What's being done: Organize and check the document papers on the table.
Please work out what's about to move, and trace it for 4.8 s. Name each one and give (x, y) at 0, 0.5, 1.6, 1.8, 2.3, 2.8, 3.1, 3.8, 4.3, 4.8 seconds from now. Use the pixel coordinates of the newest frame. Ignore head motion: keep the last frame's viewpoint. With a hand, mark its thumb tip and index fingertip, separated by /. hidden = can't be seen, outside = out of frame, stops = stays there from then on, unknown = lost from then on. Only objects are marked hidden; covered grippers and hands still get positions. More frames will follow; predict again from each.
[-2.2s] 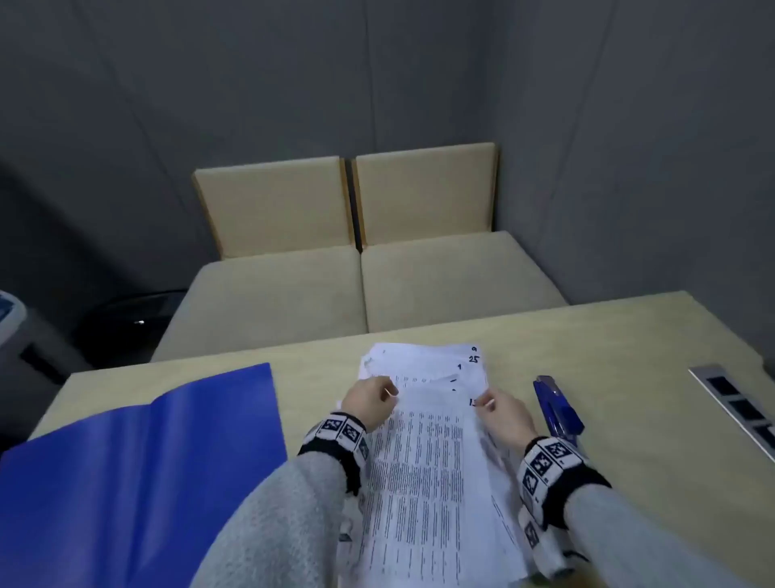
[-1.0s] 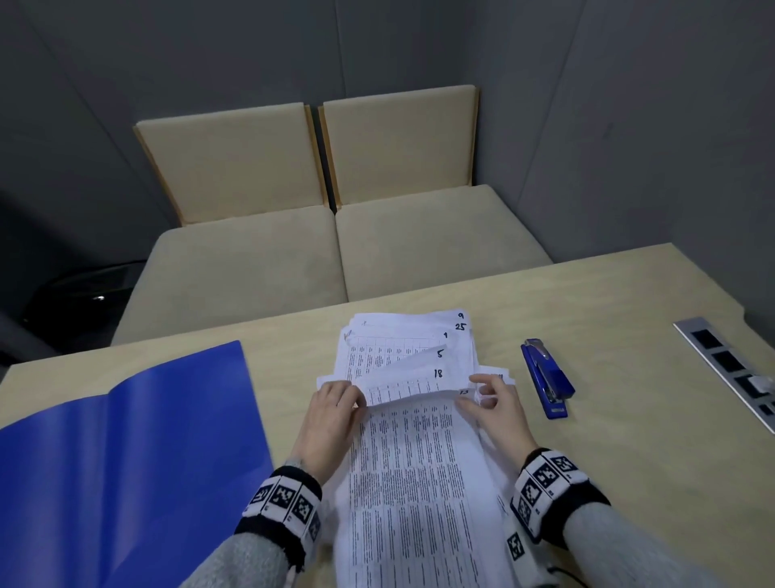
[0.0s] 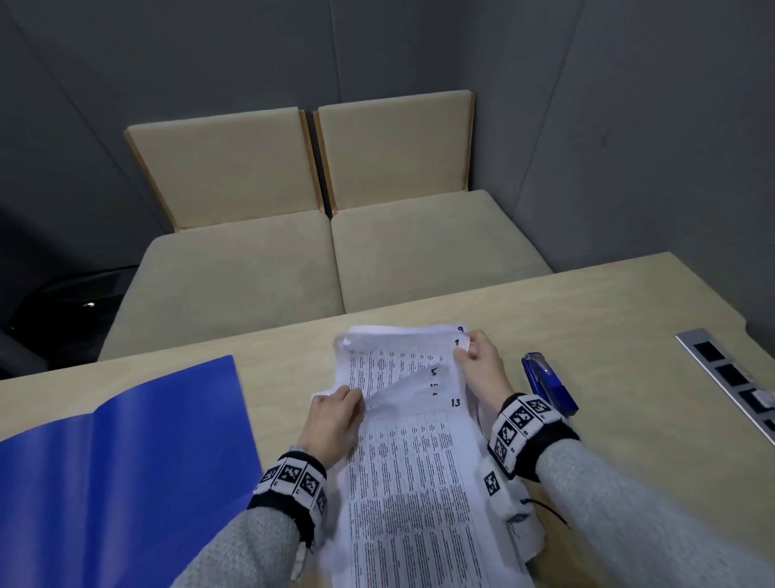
stack of numbered printed papers: (412, 473) (419, 493) (404, 434) (404, 435) (401, 439) (403, 436) (402, 441) (402, 430) stops
printed sheet numbered 1: (397, 364) (527, 332) (448, 537) (444, 537) (438, 541) (435, 533) (434, 529) (437, 530) (437, 532) (439, 517)
left hand: (356, 416)/(357, 416) (357, 407)/(354, 403) (372, 403)/(367, 406) (373, 411)/(372, 402) (377, 411)/(373, 414) (402, 398)/(395, 393) (406, 410)/(395, 407) (401, 401)/(395, 390) (401, 398)/(399, 403) (415, 388)/(412, 395)
right hand: (458, 346)/(458, 342) (636, 236)/(641, 246) (458, 441)/(462, 437) (457, 442)/(459, 438) (453, 440)/(456, 437) (445, 436)/(449, 436) (443, 436)/(447, 435) (451, 443)/(456, 441) (451, 443)/(454, 441) (449, 431)/(452, 428)

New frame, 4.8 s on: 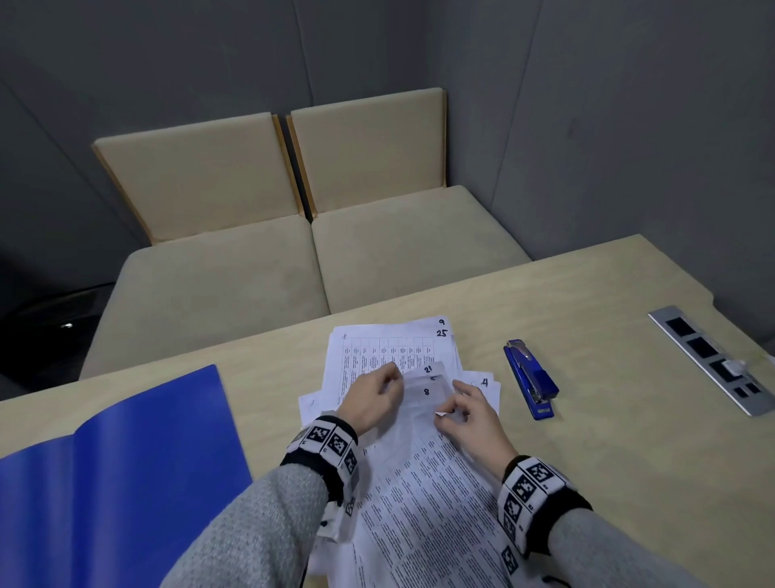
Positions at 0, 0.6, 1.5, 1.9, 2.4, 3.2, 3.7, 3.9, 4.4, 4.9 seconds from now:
stack of numbered printed papers: (394, 424) (389, 408) (385, 414) (389, 413) (387, 410) (385, 399) stops
printed sheet numbered 1: (430, 507) (424, 495) (420, 494) (425, 501) (420, 492) (417, 480) stops
left hand: (400, 382)/(397, 390) (357, 363)/(354, 353) (371, 371)/(369, 379) (377, 375)/(376, 364) (374, 345)/(364, 359) (358, 337)/(361, 355) (358, 353)/(348, 345) (351, 364)/(342, 361) (366, 335)/(357, 367) (387, 362)/(387, 355)
right hand: (436, 423)/(439, 419) (438, 418)/(443, 419) (429, 408)/(429, 408) (432, 412)/(431, 412) (428, 415)/(427, 413) (425, 400)/(424, 397) (428, 406)/(429, 403) stops

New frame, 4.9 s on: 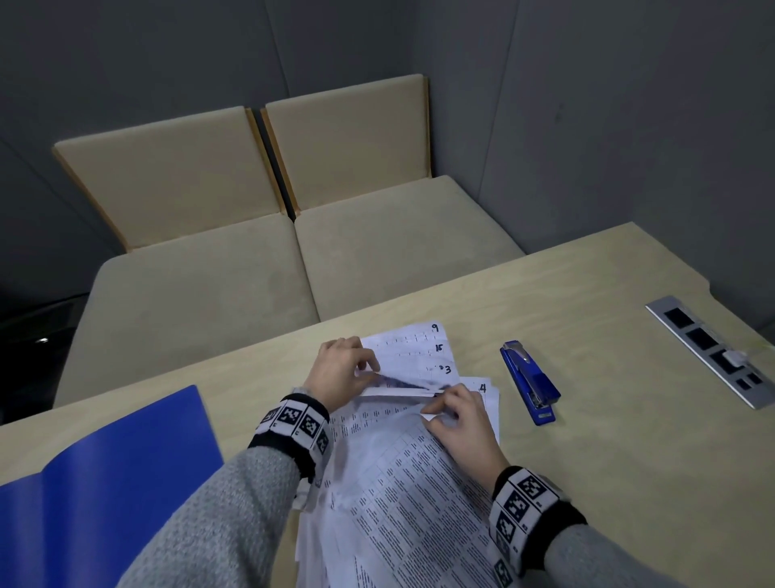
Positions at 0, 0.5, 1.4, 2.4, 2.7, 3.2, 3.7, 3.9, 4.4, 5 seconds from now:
stack of numbered printed papers: (381, 418) (384, 420) (381, 423) (380, 423) (378, 426) (376, 438) (361, 450) (361, 450) (361, 450) (381, 415)
printed sheet numbered 1: (414, 507) (419, 510) (416, 512) (416, 515) (414, 523) (412, 531) (422, 531) (427, 532) (463, 556) (429, 536)
printed sheet numbered 3: (424, 371) (424, 371) (424, 371) (410, 394) (409, 403) (402, 420) (327, 339) (214, 303) (330, 514) (406, 454)
left hand: (379, 374)/(378, 367) (375, 378)/(375, 378) (378, 380)/(384, 377) (371, 386)/(377, 382) (366, 383)/(371, 387) (373, 402)/(367, 398) (233, 307)/(243, 288) (94, 286)/(112, 288) (279, 380)/(281, 392) (374, 380)/(368, 383)
right hand: (423, 416)/(424, 418) (436, 417)/(441, 421) (429, 425)/(430, 426) (426, 431)/(424, 432) (425, 439)/(422, 441) (428, 449)/(419, 449) (422, 430)/(422, 433) (426, 433)/(429, 431) (483, 432)/(470, 415) (432, 442)/(431, 443)

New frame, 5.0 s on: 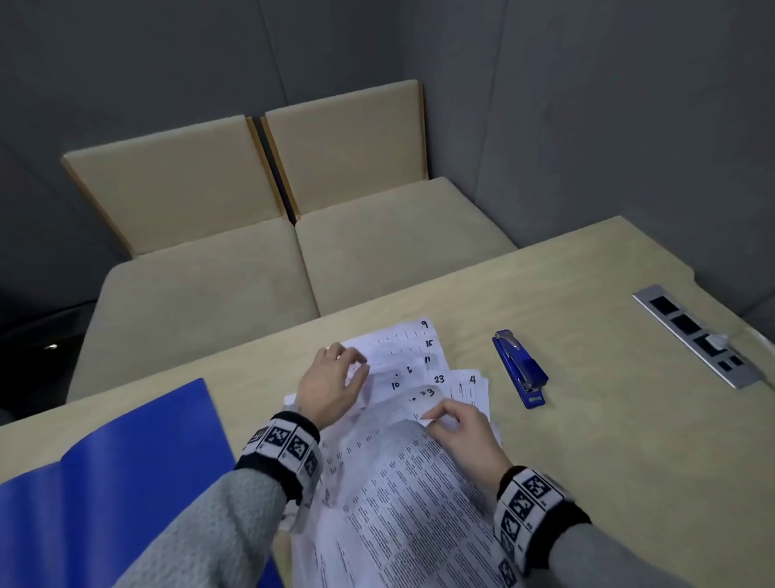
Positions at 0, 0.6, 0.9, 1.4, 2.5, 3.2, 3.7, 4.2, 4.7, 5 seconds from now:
stack of numbered printed papers: (378, 400) (383, 421) (383, 429) (383, 423) (379, 423) (380, 417) (382, 416) (382, 411) (378, 414) (378, 417)
printed sheet numbered 1: (424, 509) (420, 510) (420, 512) (419, 511) (415, 503) (416, 488) (412, 490) (411, 475) (409, 482) (410, 488)
printed sheet numbered 3: (394, 415) (427, 405) (422, 409) (404, 417) (397, 412) (395, 402) (392, 408) (400, 386) hidden hidden
left hand: (371, 366)/(366, 371) (401, 393)/(385, 396) (393, 386)/(383, 399) (390, 386)/(392, 378) (406, 376)/(385, 384) (379, 347)/(372, 316) (388, 369)/(379, 375) (387, 355)/(385, 336) (384, 350)/(379, 356) (379, 364)/(385, 348)
right hand: (426, 423)/(425, 423) (446, 427)/(438, 425) (440, 429)/(434, 429) (444, 433)/(434, 433) (432, 420)/(426, 424) (429, 406)/(422, 410) (428, 410)/(424, 418) (429, 404)/(419, 401) (427, 409)/(417, 410) (423, 409)/(418, 409)

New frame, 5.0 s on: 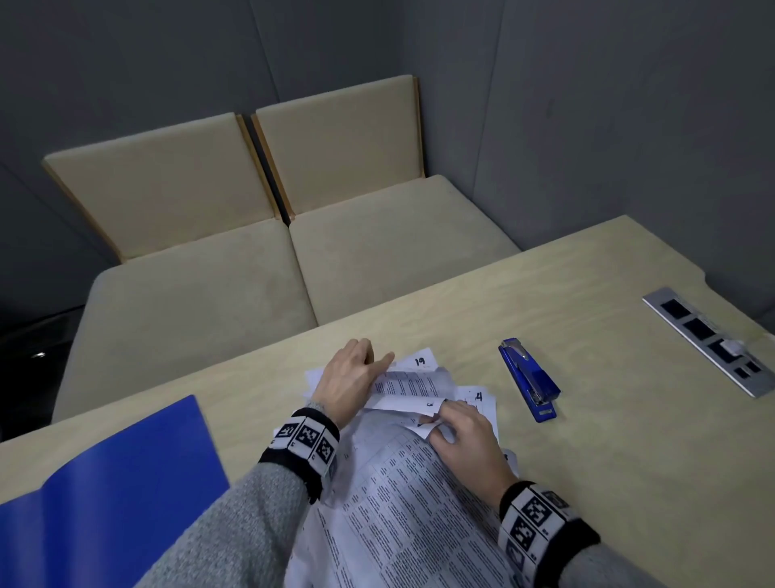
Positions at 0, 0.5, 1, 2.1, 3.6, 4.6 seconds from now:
stack of numbered printed papers: (381, 436) (385, 434) (383, 436) (402, 464) (363, 440) (361, 458)
printed sheet numbered 1: (418, 515) (417, 512) (418, 514) (425, 543) (414, 516) (415, 519)
printed sheet numbered 4: (475, 398) (475, 398) hidden hidden hidden (382, 372)
left hand: (381, 379)/(387, 362) (390, 383)/(378, 326) (392, 390)/(392, 389) (404, 396)/(391, 420) (322, 391)/(318, 367) (329, 374)/(319, 389)
right hand: (429, 428)/(424, 427) (433, 429)/(426, 432) (435, 416)/(428, 412) (441, 462)/(437, 459) (419, 429)/(415, 434) (430, 418)/(426, 407)

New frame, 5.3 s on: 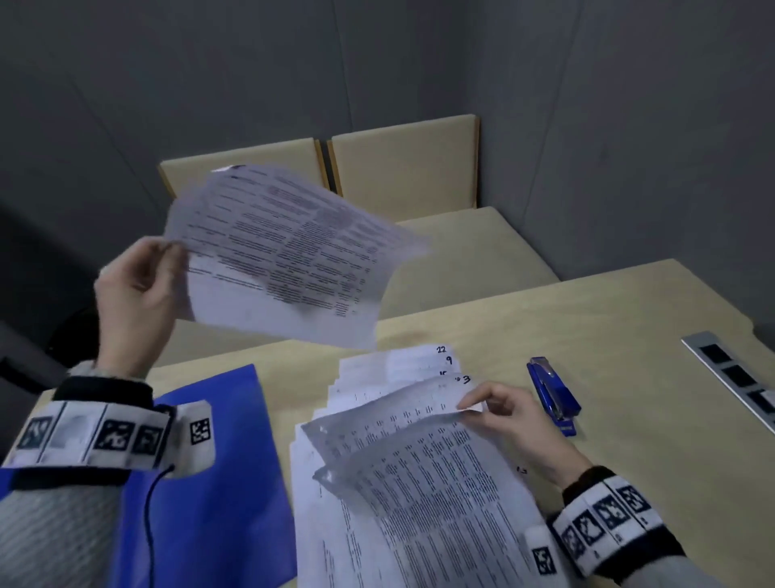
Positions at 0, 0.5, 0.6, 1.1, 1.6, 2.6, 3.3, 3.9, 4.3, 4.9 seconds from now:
stack of numbered printed papers: (369, 443) (369, 443) (369, 443) (369, 443) (399, 404) (387, 448) (382, 452) (379, 446) (377, 426) (374, 440)
printed sheet numbered 1: (442, 503) (423, 481) (423, 480) (433, 496) (422, 492) (424, 511) (428, 512) (432, 509) (425, 486) (431, 498)
printed sheet numbered 3: (387, 418) (394, 381) (397, 381) (411, 402) (409, 413) hidden hidden (408, 419) stops
printed sheet numbered 4: (288, 257) (371, 369) (379, 376) (405, 391) (415, 398) hidden hidden hidden (414, 399) (418, 401)
printed sheet numbered 5: hidden hidden hidden hidden hidden hidden hidden hidden (380, 356) (374, 335)
left hand: (183, 245)/(191, 255) (341, 371)/(328, 388) (351, 382)/(340, 400) (382, 421)/(380, 429) (384, 377)/(378, 344) (394, 399)/(396, 398) (374, 386)/(374, 376) (365, 391)/(355, 385) (358, 366)/(351, 357) (336, 325)/(328, 320)
right hand: (461, 416)/(461, 411) (437, 385)/(436, 383) (436, 386)/(436, 385) (446, 406)/(446, 404) (450, 428)/(442, 424) (448, 437)/(433, 435) (451, 435)/(436, 434) (445, 431)/(438, 432) (444, 422)/(437, 422) (443, 424)/(438, 425)

